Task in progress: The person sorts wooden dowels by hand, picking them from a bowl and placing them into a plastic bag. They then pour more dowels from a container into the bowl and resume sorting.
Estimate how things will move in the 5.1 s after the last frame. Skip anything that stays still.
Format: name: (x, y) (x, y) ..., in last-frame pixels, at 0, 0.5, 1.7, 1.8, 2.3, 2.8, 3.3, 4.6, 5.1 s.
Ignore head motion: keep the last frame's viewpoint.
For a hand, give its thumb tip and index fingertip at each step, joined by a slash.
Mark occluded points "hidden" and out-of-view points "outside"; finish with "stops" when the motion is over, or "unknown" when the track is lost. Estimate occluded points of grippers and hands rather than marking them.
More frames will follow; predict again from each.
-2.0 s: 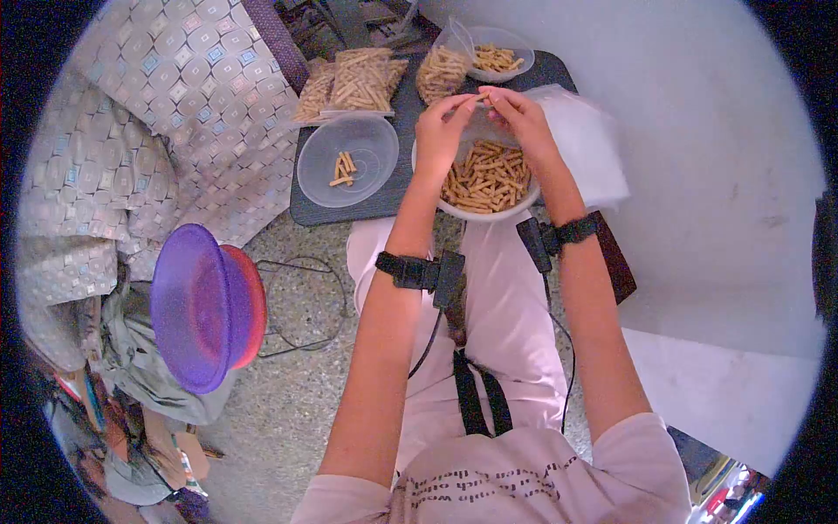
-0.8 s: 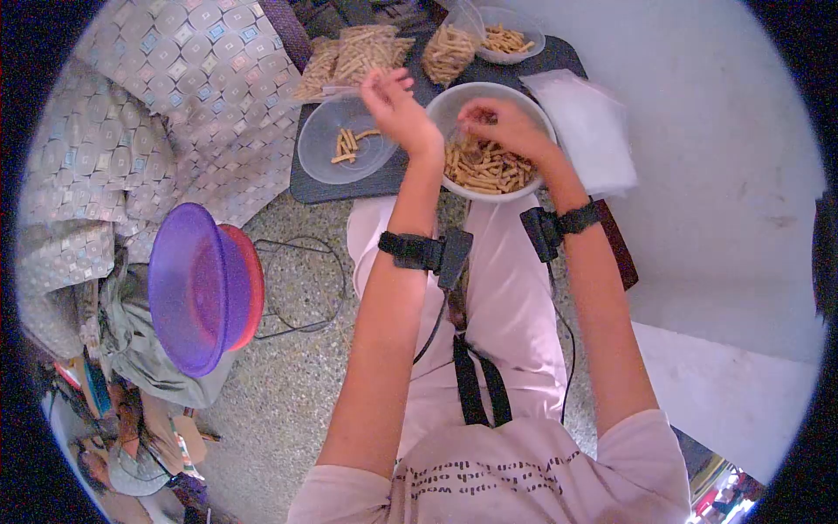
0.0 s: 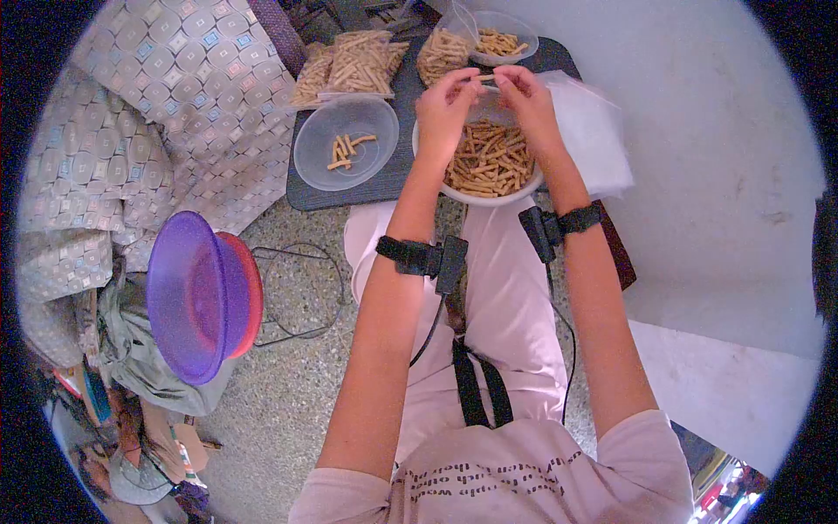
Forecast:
short wooden dowel: (486, 77) (483, 82) (336, 149) (326, 155) stops
short wooden dowel: hidden hidden hidden (454, 133) (489, 80) (483, 81) (417, 81) (346, 132) (346, 132)
left hand: (476, 86)/(476, 78) (476, 84)/(472, 77) (378, 85)/(357, 77) (396, 79)/(385, 66) (483, 90)/(484, 83) (482, 92)/(474, 86) (428, 66)/(423, 72) (487, 96)/(484, 82) (475, 84)/(471, 81)
right hand: (498, 78)/(493, 72) (494, 80)/(485, 79) (452, 149)/(455, 144) (455, 137)/(457, 135) (491, 81)/(492, 76) (491, 79)/(486, 73) (471, 104)/(469, 99) (482, 90)/(478, 84) (485, 88)/(478, 80)

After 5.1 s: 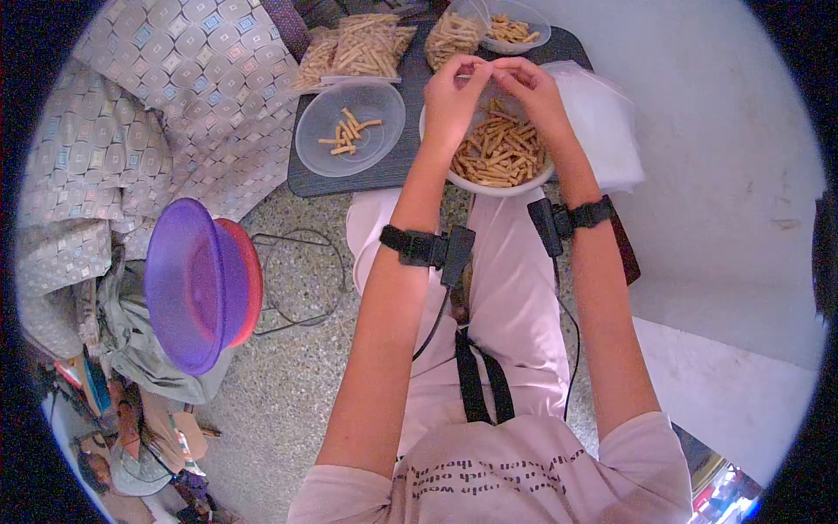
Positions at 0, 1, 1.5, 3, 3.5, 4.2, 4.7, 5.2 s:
handful of wooden dowels: hidden (527, 139) (526, 116) (528, 143) (528, 143) hidden hidden hidden
short wooden dowel: hidden hidden hidden hidden (498, 67) (407, 53) (376, 117) (376, 117)
short wooden dowel: hidden hidden hidden hidden hidden hidden (479, 85) (500, 69)
left hand: (487, 70)/(482, 66) (508, 181)/(523, 125) (516, 137)/(509, 98) (466, 82)/(474, 63) (496, 77)/(498, 67) (415, 54)/(418, 47) (440, 64)/(443, 50) (511, 104)/(502, 70)
right hand: (497, 75)/(490, 66) (541, 55)/(514, 46) (526, 72)/(507, 69) (474, 127)/(472, 115) (504, 74)/(502, 67) (475, 128)/(474, 109) (483, 89)/(478, 82) (507, 70)/(503, 61)

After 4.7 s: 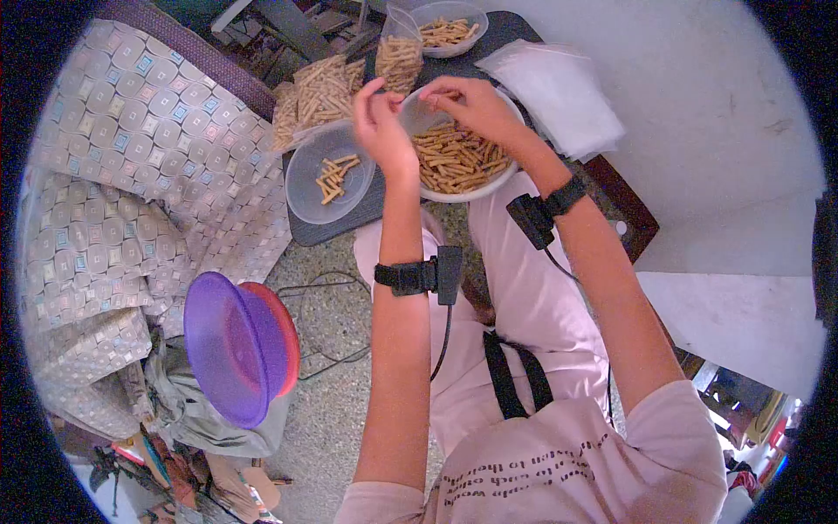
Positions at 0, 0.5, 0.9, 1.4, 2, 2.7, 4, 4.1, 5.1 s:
short wooden dowel: (426, 100) (440, 77) (446, 80) (361, 103) (354, 158) (354, 158) hidden hidden hidden
short wooden dowel: hidden hidden hidden hidden (425, 106) (421, 86) (330, 158) stops
short wooden dowel: hidden hidden hidden hidden hidden hidden hidden (432, 124) (432, 81)
left hand: (383, 94)/(382, 80) (462, 107)/(443, 77) (452, 93)/(448, 84) (373, 90)/(372, 87) (392, 92)/(396, 81) (416, 85)/(407, 78) (380, 95)/(383, 85) (401, 90)/(405, 81) (435, 93)/(434, 81)
right hand: (429, 103)/(424, 97) (446, 76)/(441, 69) (452, 71)/(443, 65) (426, 138)/(428, 117) (428, 119)/(424, 102) (433, 97)/(430, 86) (433, 141)/(435, 133) (434, 125)/(437, 115) (443, 79)/(439, 70)

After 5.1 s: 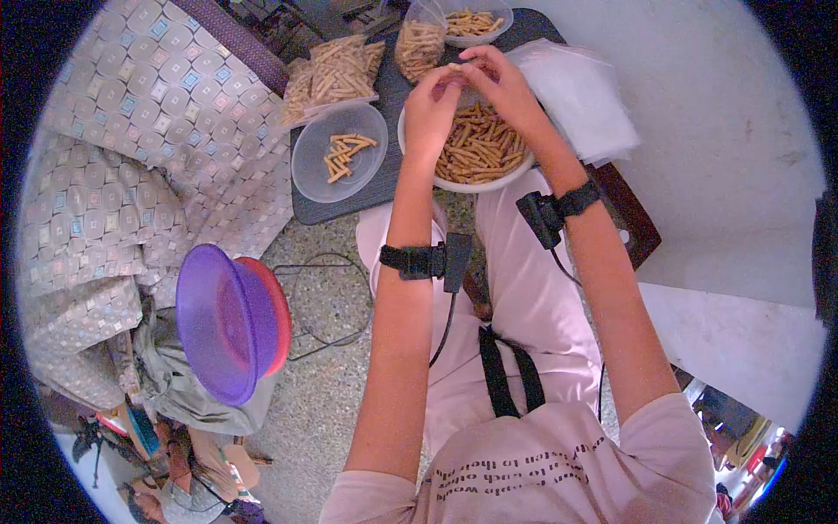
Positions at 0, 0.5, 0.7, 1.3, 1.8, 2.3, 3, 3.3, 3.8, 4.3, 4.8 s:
short wooden dowel: (456, 68) (452, 69) (442, 72) (385, 107) (342, 139) (342, 139) hidden hidden hidden hidden hidden
left hand: (456, 80)/(456, 69) (453, 73)/(447, 69) (432, 67)/(429, 67) (350, 100)/(336, 93) (456, 76)/(459, 70) (446, 69)/(444, 66) (347, 126)/(333, 109) (310, 332)/(292, 326) (448, 311)/(452, 306) (455, 306)/(460, 304) (435, 272)/(442, 269)
right hand: (466, 67)/(462, 58) (455, 89)/(451, 81) (454, 81)/(450, 78) (446, 147)/(453, 129) (473, 61)/(466, 62) (462, 73)/(457, 72) (448, 138)/(454, 129) (443, 143)/(447, 131) (442, 133)/(443, 124) stops

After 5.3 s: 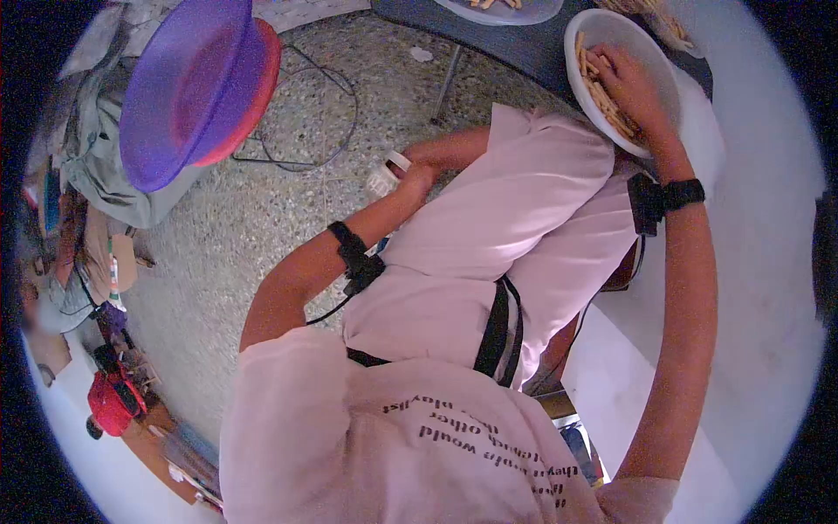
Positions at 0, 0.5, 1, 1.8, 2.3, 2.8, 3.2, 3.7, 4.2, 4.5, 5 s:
left hand: (447, 158)/(455, 160) (499, 149)/(503, 153) (491, 145)/(496, 150) (405, 143)/(409, 145) (419, 142)/(431, 149) (422, 137)/(433, 144) (407, 121)/(419, 121) (537, 124)/(527, 114) (419, 154)/(415, 147) (390, 113)/(398, 109) (258, 120)/(281, 109)

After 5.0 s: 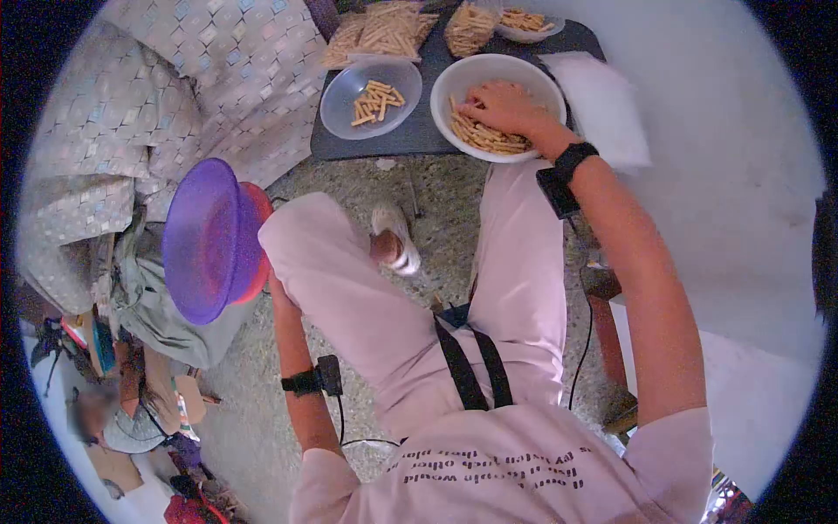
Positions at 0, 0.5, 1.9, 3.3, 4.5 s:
left hand: (271, 257)/(286, 246) (315, 189)/(294, 181) (415, 161)/(428, 151) (484, 52)/(479, 37) (507, 57)/(504, 45)
right hand: (459, 110)/(474, 106) (461, 109)/(476, 104) (476, 83)/(476, 82) (504, 61)/(503, 51) (518, 51)/(515, 47)

